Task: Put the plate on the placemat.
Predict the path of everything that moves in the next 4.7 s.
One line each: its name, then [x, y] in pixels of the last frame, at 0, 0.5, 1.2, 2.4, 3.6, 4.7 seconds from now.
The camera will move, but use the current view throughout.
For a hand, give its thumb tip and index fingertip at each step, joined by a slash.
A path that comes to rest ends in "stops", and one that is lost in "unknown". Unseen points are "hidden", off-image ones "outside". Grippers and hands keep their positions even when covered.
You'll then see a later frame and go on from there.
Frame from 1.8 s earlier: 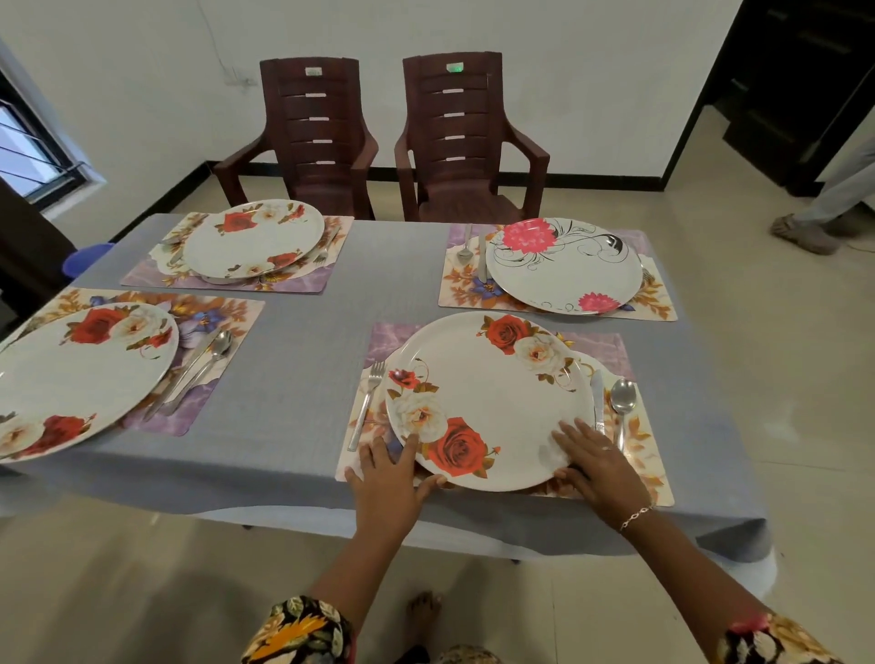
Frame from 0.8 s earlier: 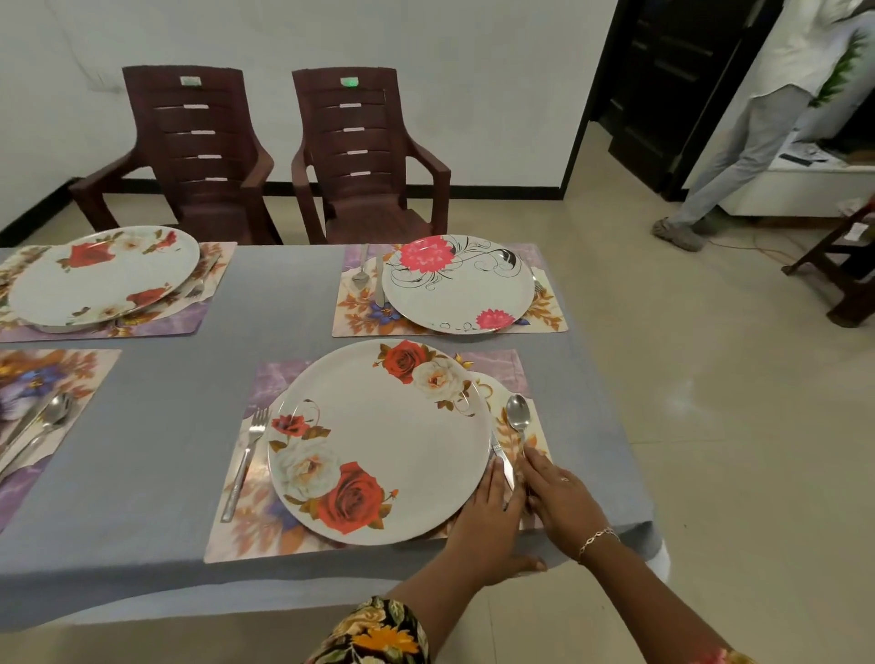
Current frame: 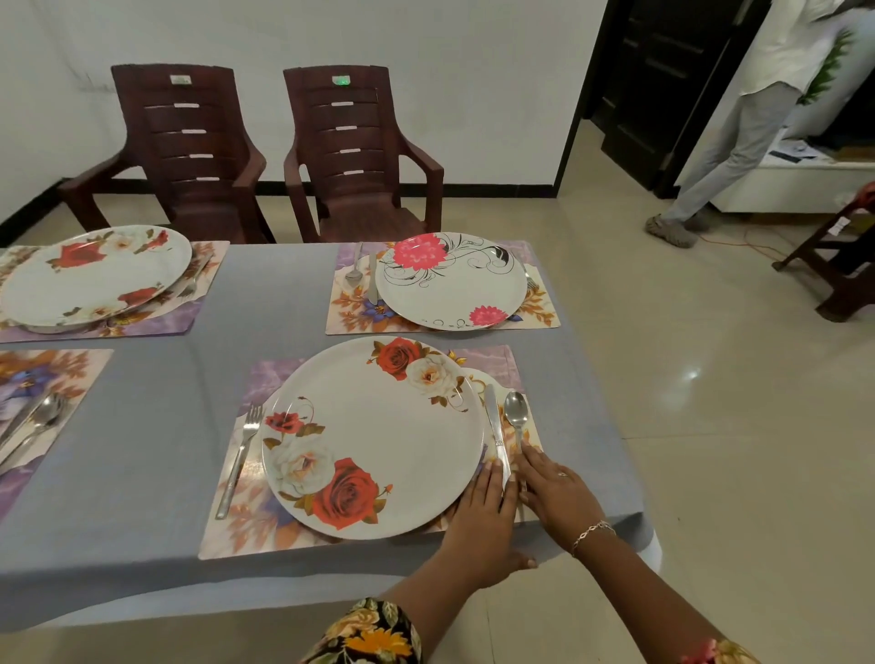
left hand: [536, 549]/[513, 463] [519, 566]/[496, 476] [237, 658]/[216, 567] [103, 618]/[86, 541] outside outside
right hand: [518, 486]/[514, 437] [530, 514]/[528, 456] [287, 528]/[263, 504] [186, 529]/[232, 480] outside outside

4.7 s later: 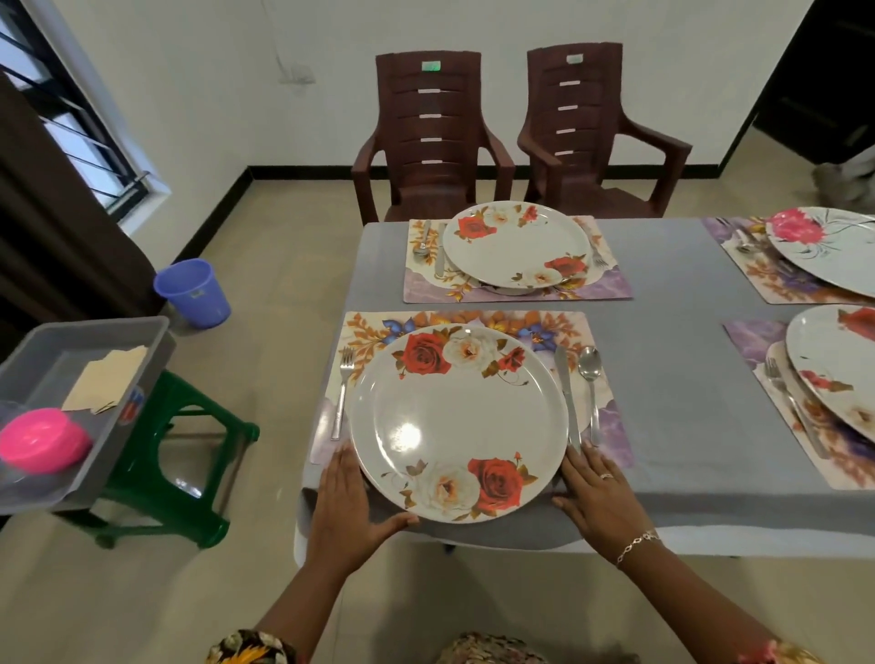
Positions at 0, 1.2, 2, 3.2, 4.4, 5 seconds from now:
white plate with red and white roses: [458, 422] [458, 422] [463, 439] [457, 407] [452, 395] [451, 395]
left hand: [420, 514]/[359, 439] [417, 530]/[358, 461] [416, 530]/[362, 474] [428, 485]/[421, 479] [508, 493]/[495, 455] [590, 449]/[601, 400]
right hand: [556, 473]/[566, 452] [552, 510]/[566, 480] [552, 509]/[565, 483] [521, 456]/[517, 457] [578, 495]/[580, 447] [610, 442]/[601, 401]

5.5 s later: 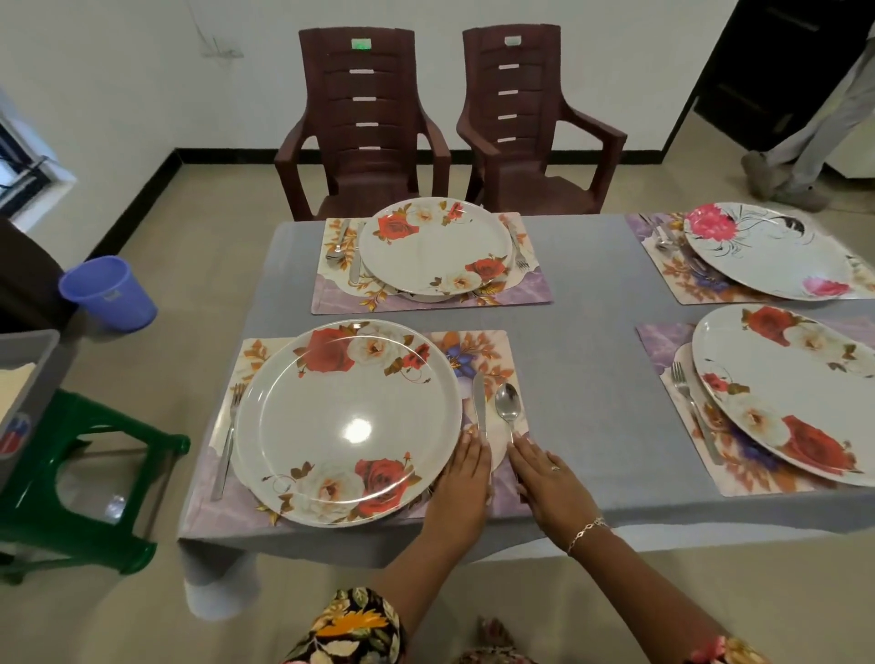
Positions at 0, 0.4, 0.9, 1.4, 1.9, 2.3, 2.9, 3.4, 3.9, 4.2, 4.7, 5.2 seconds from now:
left hand: [488, 540]/[481, 472] [509, 545]/[492, 465] [394, 473]/[373, 434] [106, 512]/[93, 484] [124, 405]/[132, 384] [188, 372]/[199, 361] [231, 293]/[257, 296] [270, 250]/[286, 245] [336, 199]/[352, 198] [376, 195]/[389, 206] [448, 194]/[467, 219] [442, 201]/[491, 215]
right hand: [520, 533]/[507, 471] [521, 528]/[510, 470] [382, 426]/[382, 407] [222, 425]/[204, 404] [228, 416]/[241, 402] [222, 453]/[239, 427] [217, 425]/[252, 430] [244, 339]/[262, 338] [333, 233]/[346, 232] [344, 209]/[357, 223] [390, 199]/[397, 217] [394, 216]/[387, 220]

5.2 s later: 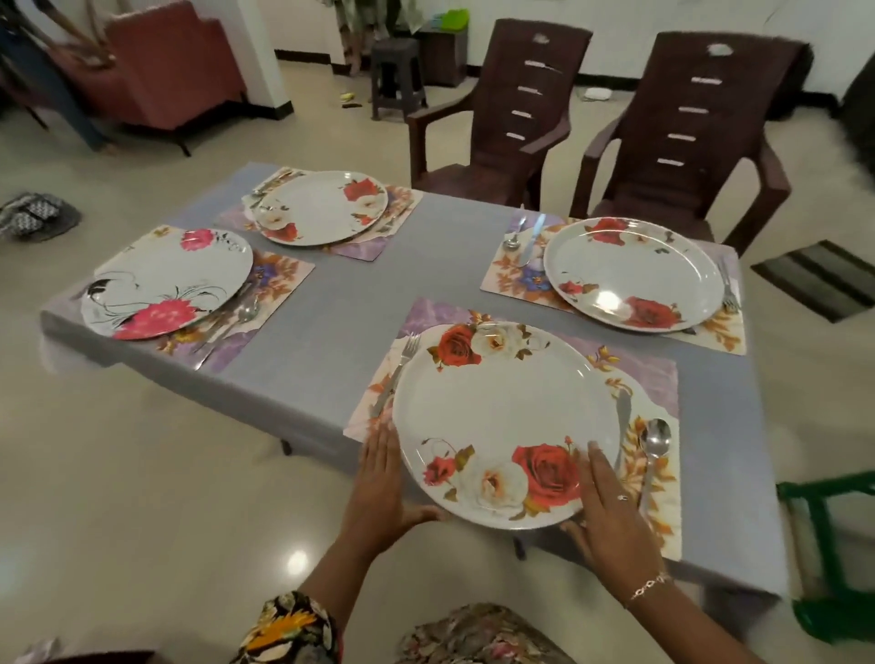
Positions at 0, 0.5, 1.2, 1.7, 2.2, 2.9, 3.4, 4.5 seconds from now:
white plate with red and white roses: [506, 422] [504, 421] [503, 418] [507, 398] [506, 389] [504, 394] [507, 393] [510, 383]
left hand: [452, 507]/[400, 422] [405, 465]/[414, 429] [437, 475]/[401, 420] [444, 444]/[424, 432] [442, 439]/[411, 408] [436, 460]/[403, 434] [448, 451]/[409, 437] [634, 554]/[648, 479]
right hand: [551, 517]/[579, 446] [595, 560]/[607, 495] [538, 530]/[528, 494] [548, 519]/[534, 476] [544, 500]/[568, 442] [555, 497]/[581, 515] [536, 505]/[575, 510] [622, 551]/[638, 486]

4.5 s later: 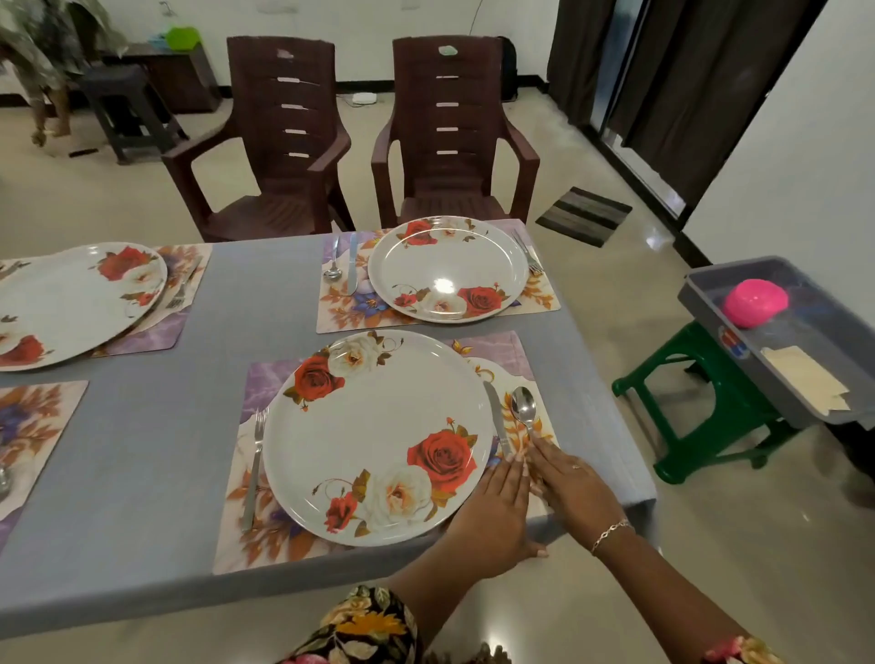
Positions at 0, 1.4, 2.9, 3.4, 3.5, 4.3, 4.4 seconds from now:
left hand: [547, 533]/[532, 457] [240, 520]/[229, 502] outside outside outside outside outside
right hand: [537, 531]/[527, 464] [251, 480]/[255, 464] outside outside outside outside outside

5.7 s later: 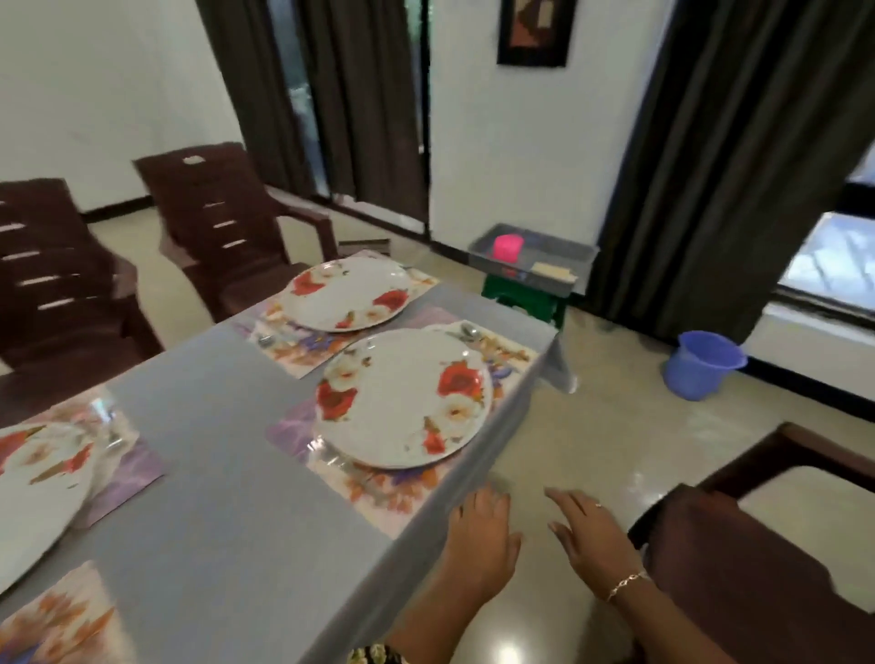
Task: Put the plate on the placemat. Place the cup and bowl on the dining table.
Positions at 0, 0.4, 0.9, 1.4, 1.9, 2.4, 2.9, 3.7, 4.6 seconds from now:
clear drinking glass: hidden hidden hidden [523, 247] [523, 247] [523, 247] [523, 247] [525, 246] [528, 180]
clear drinking glass: hidden hidden hidden [533, 235] [533, 235] [533, 235] [533, 235] [534, 233] [552, 158]
left hand: [520, 543]/[505, 510] [580, 361]/[566, 362] [571, 273]/[565, 269] [567, 242]/[557, 243] [526, 232]/[520, 237] [493, 231]/[491, 243] [507, 220]/[511, 215] [521, 244]/[523, 239] [539, 168]/[523, 163]
right hand: [552, 526]/[545, 500] [617, 387]/[614, 380] [609, 286]/[606, 292] [600, 241]/[596, 243] [560, 234]/[558, 237] [517, 239]/[523, 250] [528, 232]/[531, 229] [529, 237]/[536, 229] [549, 163]/[553, 150]

